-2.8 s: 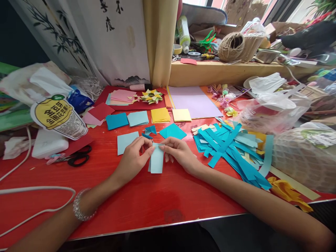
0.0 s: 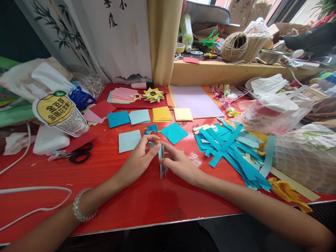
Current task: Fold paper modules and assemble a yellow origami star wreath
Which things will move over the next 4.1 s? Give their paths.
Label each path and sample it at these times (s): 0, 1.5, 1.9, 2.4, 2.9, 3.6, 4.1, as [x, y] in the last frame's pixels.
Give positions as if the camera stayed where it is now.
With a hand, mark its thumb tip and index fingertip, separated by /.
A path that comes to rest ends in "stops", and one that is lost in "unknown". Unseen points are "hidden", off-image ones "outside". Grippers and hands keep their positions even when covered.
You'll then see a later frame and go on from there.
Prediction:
left hand: [159, 144]/[160, 141] [155, 152]/[159, 150] [157, 154]/[160, 154] [157, 155]/[163, 153] [164, 152]/[161, 152] [163, 151]/[158, 161] [158, 144]/[162, 147]
right hand: [160, 160]/[154, 142] [165, 143]/[160, 144] [166, 142]/[160, 144] [166, 142]/[162, 145] [166, 142]/[163, 146] [163, 145]/[161, 149] [167, 144]/[158, 137]

